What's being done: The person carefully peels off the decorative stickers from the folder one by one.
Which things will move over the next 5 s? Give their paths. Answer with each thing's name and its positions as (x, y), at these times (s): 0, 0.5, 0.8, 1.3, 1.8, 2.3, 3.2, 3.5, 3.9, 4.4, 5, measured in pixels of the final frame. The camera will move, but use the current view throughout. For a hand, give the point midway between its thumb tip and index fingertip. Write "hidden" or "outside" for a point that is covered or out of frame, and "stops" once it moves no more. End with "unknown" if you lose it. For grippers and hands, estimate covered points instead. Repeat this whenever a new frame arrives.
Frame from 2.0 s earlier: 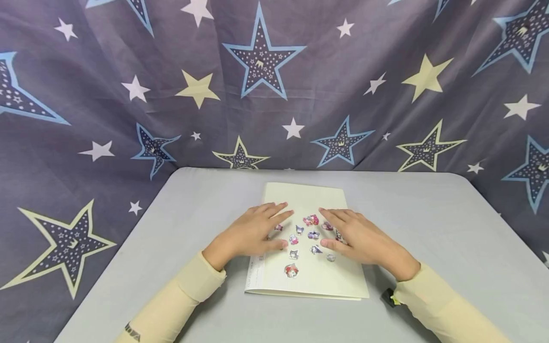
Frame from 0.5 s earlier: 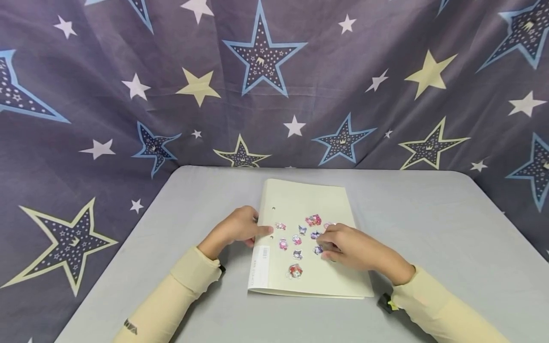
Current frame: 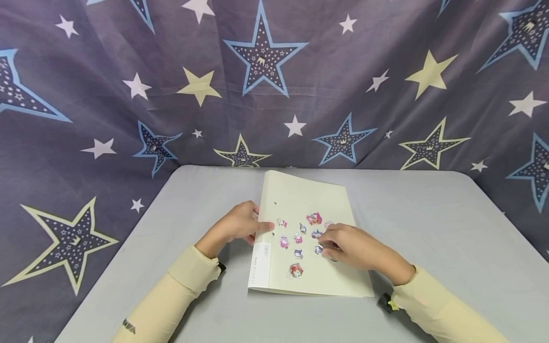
small dark purple character sticker: (318, 250) (318, 250) (319, 247) (320, 247) (320, 247) (320, 246) (336, 232) (354, 224) (366, 233) stops
right hand: (314, 249) (317, 248) (317, 248) (316, 245) (317, 246) (319, 244) (335, 230) (353, 223) (369, 221) (344, 234) (332, 252)

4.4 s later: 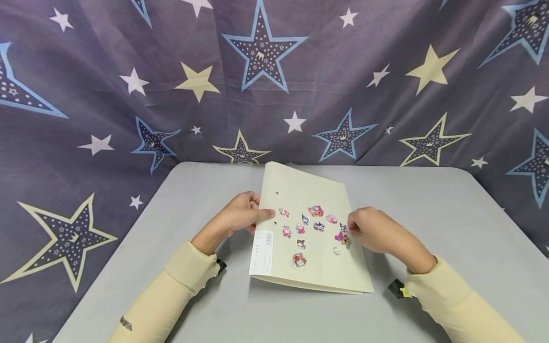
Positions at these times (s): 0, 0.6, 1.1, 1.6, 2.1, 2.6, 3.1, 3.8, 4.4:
right hand: (344, 231) (332, 249) (330, 251) (334, 250) (334, 251) (337, 246) (366, 219) (361, 231) (345, 231)

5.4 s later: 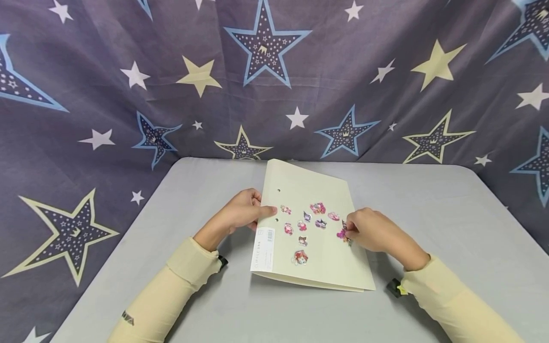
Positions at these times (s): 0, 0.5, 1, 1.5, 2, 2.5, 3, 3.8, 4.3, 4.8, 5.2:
magenta character sticker: (342, 234) (342, 235) (340, 236) (339, 236) (341, 235) (342, 233) (355, 221) (369, 222) hidden hidden hidden
right hand: (341, 233) (345, 237) (341, 240) (340, 240) (341, 238) (343, 232) (357, 221) (368, 222) (357, 218) (346, 224) (345, 225)

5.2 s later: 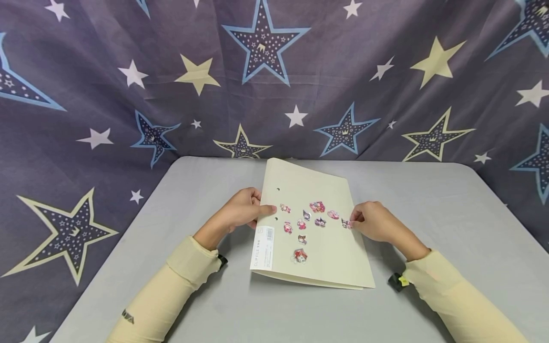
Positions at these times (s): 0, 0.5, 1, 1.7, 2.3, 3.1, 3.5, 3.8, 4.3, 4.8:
purple and white character sticker: (347, 224) (346, 224) (347, 222) (360, 214) (374, 217) (351, 221) (353, 221) (352, 217) (352, 220) hidden
right hand: (344, 223) (345, 222) (347, 219) (358, 211) (372, 212) (347, 218) (349, 219) (341, 221) stops

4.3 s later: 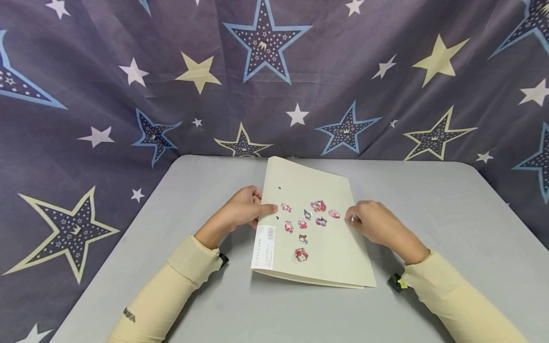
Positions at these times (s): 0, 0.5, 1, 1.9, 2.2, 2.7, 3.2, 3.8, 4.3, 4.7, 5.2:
purple and white character sticker: (353, 219) hidden hidden hidden hidden hidden (371, 221) stops
right hand: (342, 222) (346, 221) (353, 218) (361, 214) (346, 217) (324, 227) (303, 244) (297, 253) stops

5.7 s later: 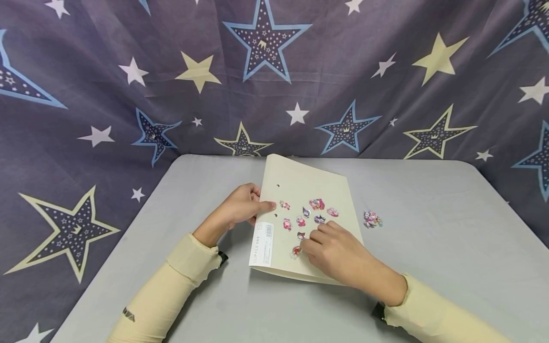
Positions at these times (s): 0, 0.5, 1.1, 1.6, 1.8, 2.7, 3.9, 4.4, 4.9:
round red and white sticker: (297, 251) (299, 247) (303, 240) (340, 208) (363, 200) (381, 213) stops
right hand: (300, 248) (301, 243) (307, 237) (340, 207) (358, 198) (382, 197) (321, 216) (302, 218) (294, 229)

